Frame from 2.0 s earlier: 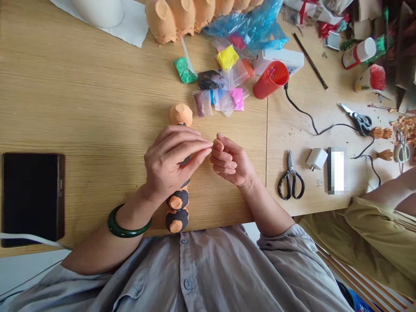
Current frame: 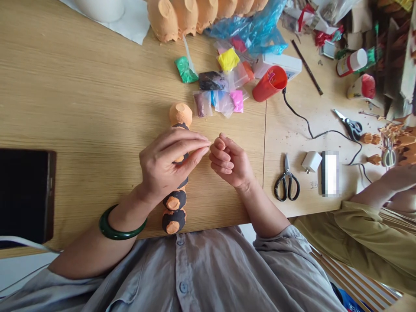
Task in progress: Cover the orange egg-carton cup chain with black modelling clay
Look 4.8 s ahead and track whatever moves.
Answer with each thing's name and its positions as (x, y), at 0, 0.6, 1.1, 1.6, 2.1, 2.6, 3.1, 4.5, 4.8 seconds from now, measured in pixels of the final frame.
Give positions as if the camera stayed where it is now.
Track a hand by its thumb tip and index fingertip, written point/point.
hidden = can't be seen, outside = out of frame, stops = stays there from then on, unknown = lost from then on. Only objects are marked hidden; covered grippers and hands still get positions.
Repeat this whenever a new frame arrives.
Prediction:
orange egg-carton cup chain with black clay: (179, 180) (179, 180) (179, 180) (179, 180) (179, 180) (179, 180) (179, 180) (177, 167) (175, 166)
small piece of black clay: (215, 151) (215, 150) (212, 147) (209, 145) (206, 142) (217, 142) (206, 142) (209, 137) (218, 133)
left hand: (207, 146)/(216, 146) (211, 149)/(218, 148) (206, 143)/(212, 144) (199, 138)/(211, 136) (200, 141)/(216, 141) (170, 117)/(179, 113) (176, 124)/(169, 109) (184, 135)/(176, 123) (180, 133)/(176, 125)
right hand: (216, 131)/(223, 147) (219, 129)/(215, 153) (221, 129)/(216, 150) (222, 124)/(227, 146) (211, 142)/(199, 152) (215, 130)/(213, 144) (204, 139)/(207, 143) (208, 136)/(209, 136) (219, 126)/(218, 130)

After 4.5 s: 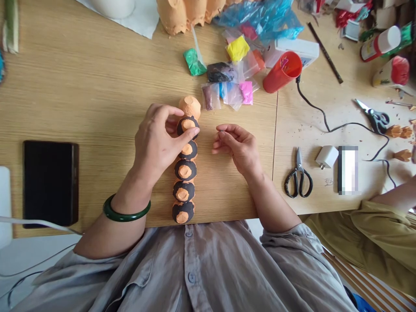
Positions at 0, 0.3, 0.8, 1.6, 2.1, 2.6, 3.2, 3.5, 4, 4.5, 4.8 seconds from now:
orange egg-carton cup chain with black clay: (187, 160) (185, 159) (179, 154) (170, 154) (172, 155) (173, 154) (173, 154) (173, 154) (174, 154) (172, 150) (174, 149)
small piece of black clay: (217, 130) (227, 126) (217, 130) (209, 126) (208, 124) (214, 127) (205, 140) (207, 138) (208, 135) (215, 129) (215, 130)
left hand: (193, 129)/(185, 117) (189, 126)/(185, 119) (177, 120)/(174, 108) (171, 117)/(166, 106) (173, 118)/(168, 107) (173, 120)/(168, 108) (173, 118)/(169, 109) (173, 117)/(169, 108) (176, 118)/(170, 107) (168, 115)/(166, 103) (179, 109)/(170, 102)
right hand: (216, 129)/(218, 129) (228, 118)/(226, 123) (213, 127)/(218, 129) (210, 125)/(207, 129) (213, 123)/(208, 126) (219, 127)/(216, 131) (208, 139)/(204, 143) (210, 136)/(207, 141) (213, 133)/(210, 137) (214, 125)/(216, 129) (214, 124)/(218, 129)

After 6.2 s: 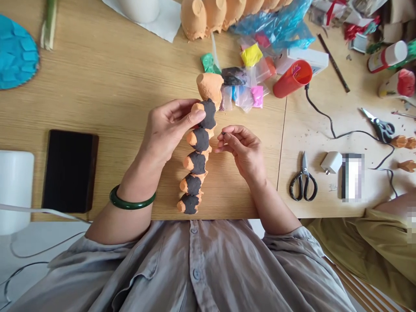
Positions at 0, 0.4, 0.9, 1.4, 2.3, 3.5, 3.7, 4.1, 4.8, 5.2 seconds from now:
orange egg-carton cup chain with black clay: (200, 148) (199, 140) (195, 134) (210, 145) (214, 145) (211, 146) (207, 143) (213, 148) stops
small piece of black clay: (223, 133) (221, 135) (219, 136) (229, 131) (221, 134) (217, 134) (215, 131) hidden hidden hidden
left hand: (210, 112)/(201, 102) (205, 106)/(195, 99) (199, 110)/(189, 96) (217, 114)/(205, 101) (225, 116)/(211, 107) (221, 121)/(208, 104) (216, 121)/(203, 102) (223, 121)/(210, 107) (219, 121)/(212, 111) (222, 125)/(215, 112)
right hand: (224, 133)/(223, 131) (223, 133)/(220, 134) (221, 133)/(218, 133) (229, 129)/(229, 131) (223, 140)/(213, 136) (226, 147)/(210, 134) (226, 144)/(210, 133) (223, 129)/(220, 146) (221, 141)/(222, 151) (223, 134)/(219, 144)

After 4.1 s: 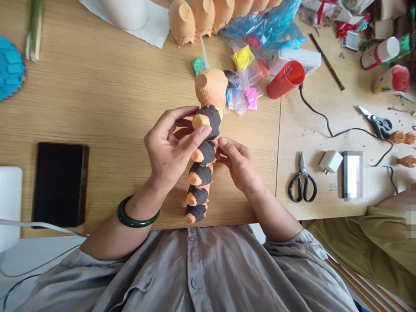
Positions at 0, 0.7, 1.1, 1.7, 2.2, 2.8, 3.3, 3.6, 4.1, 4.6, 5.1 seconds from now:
left hand: (213, 128)/(200, 113) (209, 127)/(203, 117) (213, 131)/(206, 117) (221, 143)/(214, 121) (199, 133)/(191, 112) (205, 124)/(202, 119) (209, 125)/(202, 119) (212, 131)/(202, 116) (216, 134)/(205, 118) (221, 138)/(211, 122) (220, 136)/(210, 121)
right hand: (214, 135)/(213, 151) (212, 148)/(215, 157) (214, 140)/(212, 149) (213, 146)/(213, 153) (211, 147)/(206, 152) (206, 156)/(211, 155) (213, 149)/(212, 158) (214, 144)/(214, 158) (212, 141)/(214, 155) (211, 147)/(212, 153) (212, 141)/(210, 152)

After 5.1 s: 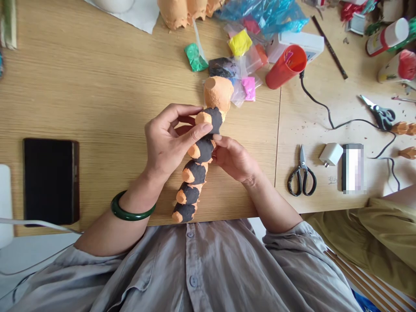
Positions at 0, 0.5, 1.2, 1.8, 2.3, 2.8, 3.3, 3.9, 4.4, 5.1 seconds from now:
left hand: (216, 128)/(204, 112) (209, 130)/(199, 111) (207, 128)/(198, 110) (216, 128)/(205, 114) (211, 124)/(200, 111) (217, 129)/(207, 114) (203, 116)/(193, 105) (192, 106)/(189, 105) (186, 103)/(179, 99) (176, 106)/(184, 100)
right hand: (207, 133)/(206, 146) (208, 137)/(208, 151) (209, 134)/(207, 145) (209, 134)/(209, 145) (205, 133)/(205, 143) (203, 141)/(204, 145) (210, 128)/(206, 138) (214, 132)/(210, 133) (240, 106)/(237, 108) (248, 65)/(247, 62)

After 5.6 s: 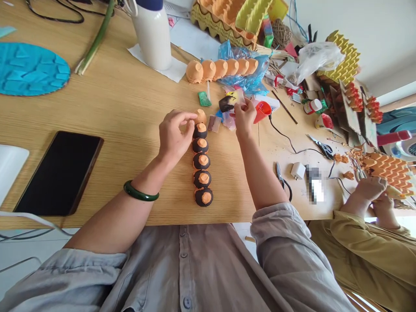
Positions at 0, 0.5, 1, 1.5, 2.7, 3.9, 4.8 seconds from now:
clear bag of black clay: (228, 103) (225, 131) (221, 139) (220, 136) (217, 128) (215, 130) (212, 135)
left hand: (191, 123)/(197, 119) (222, 140)/(214, 108) (214, 137)/(219, 133) (213, 135)/(219, 130) (226, 138)/(219, 137) (216, 147)/(215, 150) (209, 149)/(209, 155)
right hand: (236, 105)/(234, 96) (230, 135)/(229, 133) (234, 135)/(225, 146) (237, 133)/(228, 142) (225, 144)/(217, 138) (219, 147)/(211, 146) (221, 145)/(217, 142)

